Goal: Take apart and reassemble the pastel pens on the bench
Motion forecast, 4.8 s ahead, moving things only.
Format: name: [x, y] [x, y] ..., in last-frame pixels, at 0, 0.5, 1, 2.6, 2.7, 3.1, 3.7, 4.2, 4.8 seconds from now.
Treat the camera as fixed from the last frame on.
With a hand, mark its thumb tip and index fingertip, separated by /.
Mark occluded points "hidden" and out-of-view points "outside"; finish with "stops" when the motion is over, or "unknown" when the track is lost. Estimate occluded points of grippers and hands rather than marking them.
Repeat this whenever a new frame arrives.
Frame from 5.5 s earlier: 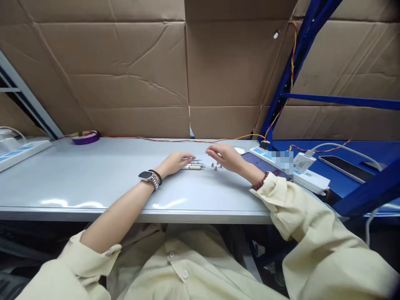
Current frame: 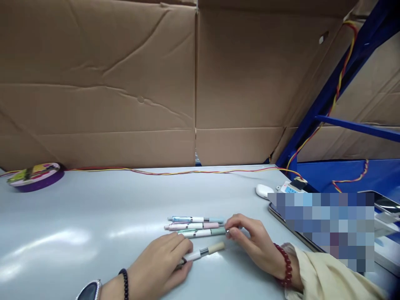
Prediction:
cream pen: [198, 254] [198, 255] [198, 255] hidden [197, 254] [198, 256] [190, 285] [191, 286] [189, 289]
silver cone pen tip: [227, 232] [226, 232] [229, 248] [228, 207] [233, 204] [238, 260] [236, 296] outside outside
right hand: [230, 227]/[226, 232] [228, 231]/[225, 236] [230, 241]/[236, 256] [227, 211]/[226, 209] [232, 208]/[230, 207] [237, 262]/[233, 259] [235, 298]/[236, 287] outside/[226, 292] outside/[215, 297]

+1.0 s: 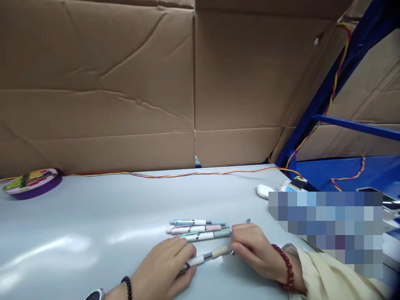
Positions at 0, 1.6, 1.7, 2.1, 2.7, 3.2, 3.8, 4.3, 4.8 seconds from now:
cream pen: [201, 259] hidden [200, 259] [201, 261] [194, 292] [195, 293] [193, 296] [193, 296] outside
silver cone pen tip: [233, 252] [230, 210] [235, 207] [242, 263] outside outside outside outside outside
right hand: [233, 245]/[240, 260] [229, 214]/[228, 212] [234, 210]/[232, 209] [241, 266]/[237, 263] outside/[241, 292] outside/[231, 297] outside outside outside

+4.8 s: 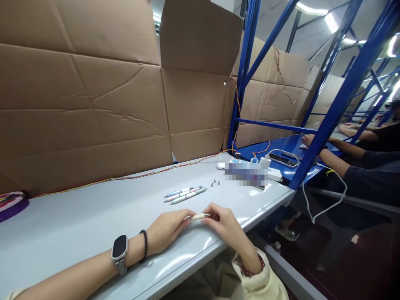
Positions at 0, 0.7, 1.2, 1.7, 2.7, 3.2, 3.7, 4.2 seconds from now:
cream pen: [191, 218] [192, 218] [191, 204] [189, 194] [186, 215] [182, 214] [167, 221] [157, 228]
mint green pen: [189, 196] [189, 196] [189, 196] [189, 196] [189, 196] [189, 196] [189, 196] [169, 215]
pink pen: [182, 194] [182, 194] [182, 194] [182, 194] [182, 194] [182, 194] [182, 194] [166, 211]
silver cone pen tip: [208, 215] [207, 219] [204, 216] [201, 213] [201, 217] [201, 217] [190, 225] [183, 232]
right hand: [201, 219]/[204, 218] [239, 223]/[232, 242] unknown

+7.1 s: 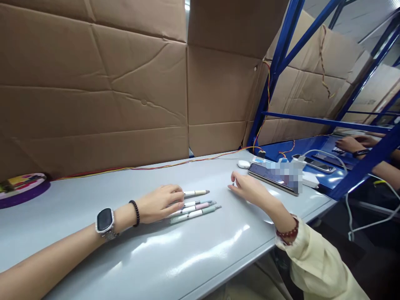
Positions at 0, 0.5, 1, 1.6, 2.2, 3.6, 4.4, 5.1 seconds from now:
mint green pen: [194, 214] [196, 214] [188, 241] [187, 242] [188, 236] [190, 239] [191, 241] [189, 251]
silver cone pen tip: hidden hidden hidden [226, 222] [223, 224] [219, 231] [221, 243] [222, 256]
left hand: [182, 203]/[181, 208] [192, 226]/[192, 216] [176, 247]/[177, 248] [177, 247]/[174, 251] [179, 242]/[175, 246] [180, 245]/[178, 248] [179, 245]/[181, 243] [161, 245]/[175, 249]
right hand: [232, 186]/[231, 183] [239, 187]/[236, 190] [247, 207]/[244, 209] [227, 216]/[223, 216] [227, 224]/[223, 222] [218, 231]/[216, 237] [217, 228]/[222, 253] [220, 247]/[212, 236]

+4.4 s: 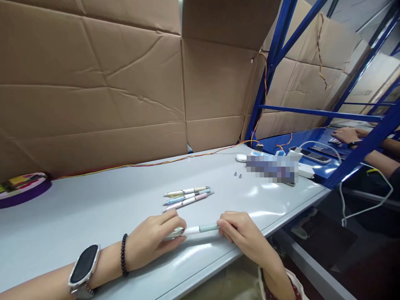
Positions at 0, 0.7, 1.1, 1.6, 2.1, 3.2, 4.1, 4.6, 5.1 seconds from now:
mint green pen: [192, 230] [191, 239] [188, 236] [186, 244] [193, 243] [177, 189] stops
pink pen: [188, 201] [188, 201] [188, 201] [188, 201] [188, 201] [190, 202] [183, 237] stops
silver cone pen tip: [220, 230] [222, 241] [221, 234] [217, 237] [224, 238] hidden [198, 185] stops
silver cone pen tip: [240, 176] [240, 176] [240, 176] [240, 176] [240, 176] hidden [219, 219] [215, 223] [211, 228]
left hand: [181, 234]/[182, 232] [164, 235]/[177, 238] [171, 239]/[186, 228] [170, 284]/[187, 250] [184, 273]/[197, 254] [188, 206]/[184, 206] [174, 243]/[168, 251] [175, 245]/[168, 251] [176, 246]/[168, 254]
right hand: [217, 217]/[221, 240] [219, 233]/[212, 224] [205, 240]/[204, 234] [198, 244]/[197, 240] [203, 243]/[202, 240] [242, 201]/[238, 204] [223, 220]/[217, 220] [218, 224]/[213, 224] [210, 225]/[208, 235]

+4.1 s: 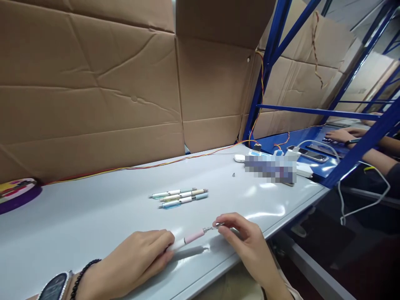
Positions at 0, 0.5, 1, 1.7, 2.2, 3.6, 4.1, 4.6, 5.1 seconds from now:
pink pen: [179, 243] [179, 245] [180, 246] [181, 246] [181, 244] [184, 257] [190, 179] [188, 187] [188, 187]
light blue pen: [184, 200] [184, 200] [184, 200] [184, 200] [184, 200] [184, 200] [184, 200] [182, 204] [186, 209]
silver cone pen tip: [216, 224] [213, 228] [209, 234] [209, 237] [209, 234] [214, 234] [210, 174] [207, 185] [207, 185]
left hand: [170, 250]/[164, 260] [171, 253]/[164, 260] [172, 254]/[164, 262] [172, 254]/[164, 259] [172, 252]/[164, 258] outside/[165, 293] [171, 219]/[181, 204] [165, 216]/[179, 211] [164, 216]/[172, 220]
right hand: [221, 225]/[215, 225] [216, 229]/[210, 229] [208, 231]/[206, 242] [207, 238]/[207, 244] [206, 238]/[204, 235] [205, 238]/[203, 240] [206, 177]/[203, 178] [227, 165]/[224, 163] [235, 191]/[231, 195]

